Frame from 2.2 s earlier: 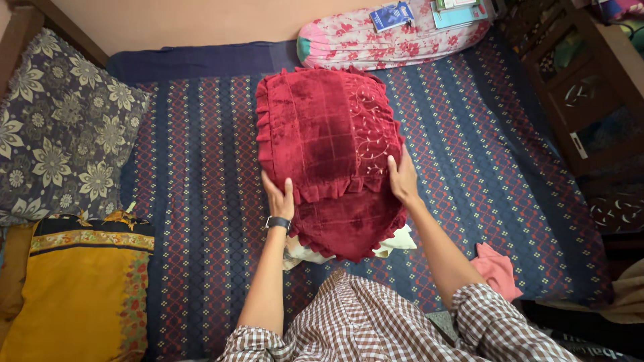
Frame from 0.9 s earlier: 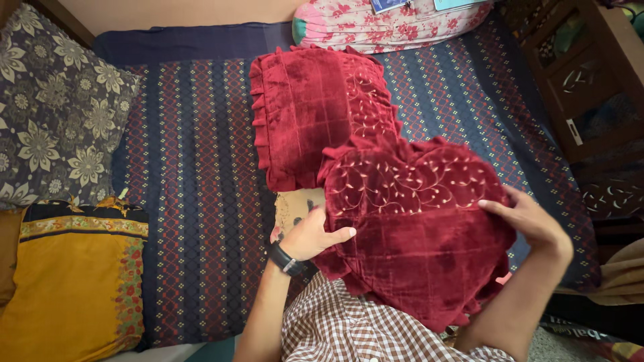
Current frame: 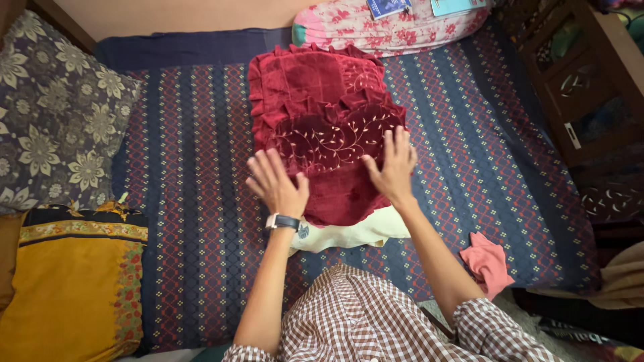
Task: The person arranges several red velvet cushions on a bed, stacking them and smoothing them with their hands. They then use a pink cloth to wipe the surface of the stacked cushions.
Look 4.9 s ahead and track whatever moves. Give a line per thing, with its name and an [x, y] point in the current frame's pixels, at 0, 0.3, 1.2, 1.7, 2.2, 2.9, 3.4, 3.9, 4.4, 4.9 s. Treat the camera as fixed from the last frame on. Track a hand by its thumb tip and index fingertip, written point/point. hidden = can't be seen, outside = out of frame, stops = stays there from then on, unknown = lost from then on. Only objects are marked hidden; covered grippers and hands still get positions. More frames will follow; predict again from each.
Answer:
heart-shaped red velvet cushion: [337, 161] [337, 158] [337, 158] [337, 158] [337, 158] [337, 158] [338, 164] [335, 144] [319, 121] [323, 116]
left hand: [299, 177]/[269, 153] [336, 166]/[326, 136] [335, 166]/[324, 137] [332, 173]/[323, 145] [329, 173]/[320, 143] [332, 200]/[309, 154] [300, 182]/[260, 177] [285, 167]/[264, 155] [278, 140]/[252, 149] [250, 155]/[263, 157]
right hand: [367, 158]/[391, 132] [339, 159]/[357, 129] [338, 158]/[356, 130] [340, 159]/[356, 131] [340, 161]/[354, 132] [339, 197]/[361, 151] [383, 180]/[414, 166] [393, 160]/[397, 147] [369, 130]/[388, 131] [402, 129]/[379, 133]

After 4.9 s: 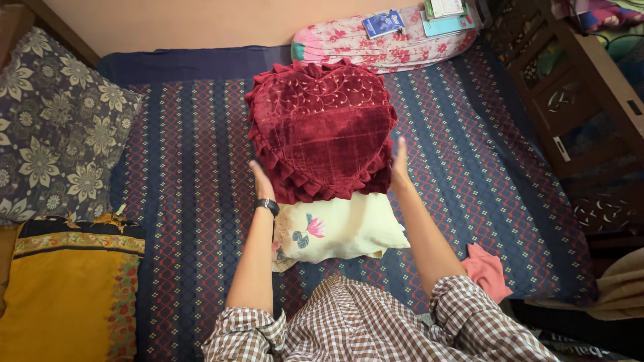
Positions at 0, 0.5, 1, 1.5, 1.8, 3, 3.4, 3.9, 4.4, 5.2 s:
heart-shaped red velvet cushion: [324, 128] [324, 128] [324, 128] [324, 128] [324, 128] [337, 182] [340, 175] stops
left hand: [253, 160]/[264, 163] [287, 195]/[300, 200] [300, 197]/[290, 206] [284, 179]/[275, 178] [273, 181]/[258, 182] [326, 185]/[300, 159] [329, 177]/[305, 151] [326, 180]/[304, 155] [331, 179]/[328, 154] [339, 178]/[336, 151]
right hand: [401, 136]/[378, 141] [381, 183]/[376, 184] [382, 182]/[381, 182] [386, 162]/[392, 160] [391, 162]/[396, 159] [355, 176]/[380, 145] [345, 171]/[361, 143] [325, 161]/[348, 122] [344, 144]/[348, 133] [341, 172]/[343, 147]

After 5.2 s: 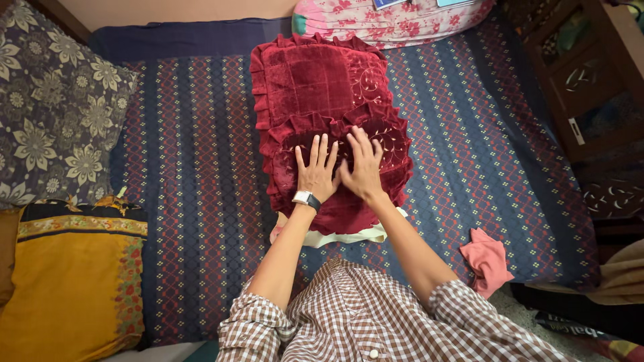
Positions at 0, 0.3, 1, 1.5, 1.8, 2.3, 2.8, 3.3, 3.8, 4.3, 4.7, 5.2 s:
heart-shaped red velvet cushion: [338, 169] [338, 169] [338, 169] [338, 169] [338, 169] [338, 169] [338, 169] [338, 169] [338, 169] [338, 169] [331, 155] [333, 154]
square red velvet cushion: [321, 84] [321, 84] [321, 84] [321, 84] [321, 84] [321, 84] [321, 84] [321, 84] [321, 84] [316, 84] [315, 83] [317, 71]
left hand: [338, 170]/[335, 142] [341, 171]/[345, 147] [333, 173]/[322, 144] [330, 172]/[319, 144] [329, 172]/[318, 144] [328, 172]/[317, 144] [329, 172]/[314, 145] [326, 193]/[284, 167] [289, 164]/[267, 154] [271, 83]/[260, 101] [264, 89]/[255, 107] [282, 96]/[276, 86]
right hand: [339, 165]/[342, 139] [321, 226]/[298, 190] [337, 178]/[346, 145] [390, 147]/[414, 139] [358, 162]/[376, 136] [339, 168]/[364, 138] [339, 168]/[368, 137] [342, 196]/[381, 166] [354, 177]/[390, 152] [329, 184]/[362, 145] [329, 177]/[355, 139] [379, 129]/[393, 125]

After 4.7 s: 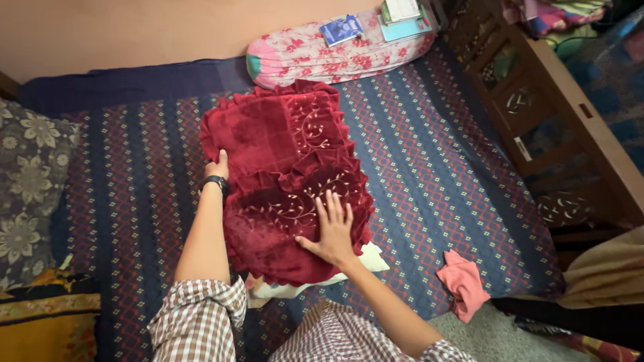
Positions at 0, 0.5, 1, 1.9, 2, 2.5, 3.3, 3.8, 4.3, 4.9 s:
heart-shaped red velvet cushion: [297, 221] [301, 213] [298, 219] [311, 215] [311, 215] [311, 215] [311, 215] [311, 215] [311, 215] [306, 231]
cream pillow with flower print: [327, 280] [327, 280] [327, 280] [327, 280] [327, 280] [327, 280] [327, 280] [327, 280] [327, 280] [366, 270]
left hand: [225, 144]/[217, 161] [243, 153]/[237, 142] [229, 158]/[222, 156] [279, 240]/[249, 210] [280, 239]/[250, 210] [301, 247]/[282, 205] [313, 262]/[283, 209] [312, 257]/[263, 236] [237, 257]/[259, 253] [235, 220]/[241, 223]
right hand: [298, 239]/[321, 197] [345, 183]/[358, 176] [347, 179]/[361, 180] [301, 229]/[314, 198] [303, 229]/[316, 197] [308, 261]/[327, 207] [315, 272]/[333, 208] [329, 264]/[354, 218] [391, 218]/[387, 215] [353, 171]/[345, 179]

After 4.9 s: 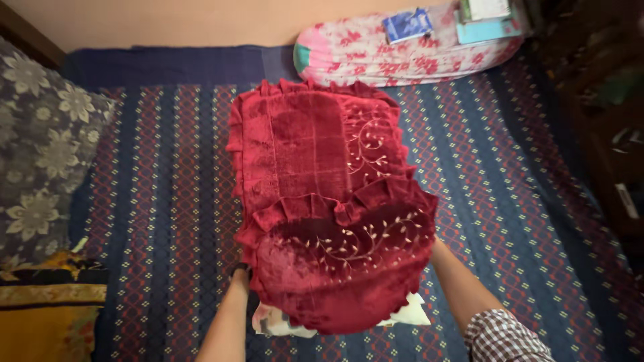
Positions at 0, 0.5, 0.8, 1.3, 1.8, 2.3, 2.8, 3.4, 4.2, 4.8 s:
heart-shaped red velvet cushion: [340, 259] [349, 278] [352, 278] [357, 250] [286, 282] [274, 275] [249, 317] [225, 295] stops
square red velvet cushion: [317, 149] [317, 149] [318, 150] [326, 115] [239, 141] [232, 145] [214, 175] stops
cream pillow with flower print: [402, 316] [410, 317] [414, 308] [257, 311] [290, 307] [330, 302] outside stops
beige frilled pillow: [267, 322] hidden hidden hidden hidden hidden hidden hidden hidden [180, 339]
left hand: [264, 235]/[269, 238] [286, 188]/[292, 191] [296, 179]/[302, 182] [259, 192]/[266, 194] [199, 191]/[209, 191] [138, 215]/[151, 212] [173, 299]/[147, 305] [186, 265]/[145, 250] [197, 257]/[160, 239] [223, 303]/[180, 292]
right hand: [401, 199]/[390, 205] [382, 199]/[373, 204] [379, 203]/[371, 208] [369, 208]/[360, 213] [352, 200]/[344, 204] [339, 196]/[330, 200] [295, 281]/[313, 229] [240, 275]/[261, 228] [222, 295]/[222, 248] [249, 329]/[251, 277]

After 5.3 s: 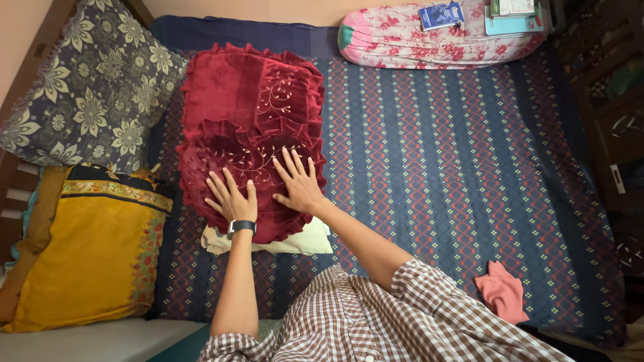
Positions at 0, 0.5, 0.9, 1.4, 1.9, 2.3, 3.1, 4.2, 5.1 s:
pink cloth: [501, 293] [501, 293] [501, 293] [501, 293] [501, 293] [501, 293] [513, 266] [347, 218] [315, 200]
left hand: [251, 183]/[224, 169] [222, 217]/[228, 224] [230, 218]/[230, 229] [232, 235]/[230, 236] [282, 198]/[243, 177] [279, 198]/[241, 176] [288, 192]/[252, 174] [338, 209]/[336, 215] [316, 205]/[305, 187]
right hand: [274, 199]/[275, 159] [297, 176]/[316, 160] [296, 180]/[310, 171] [315, 175]/[317, 172] [322, 153]/[331, 168] [348, 193]/[351, 177] [483, 270]/[495, 268] [374, 190]/[388, 168] [333, 226]/[347, 173]

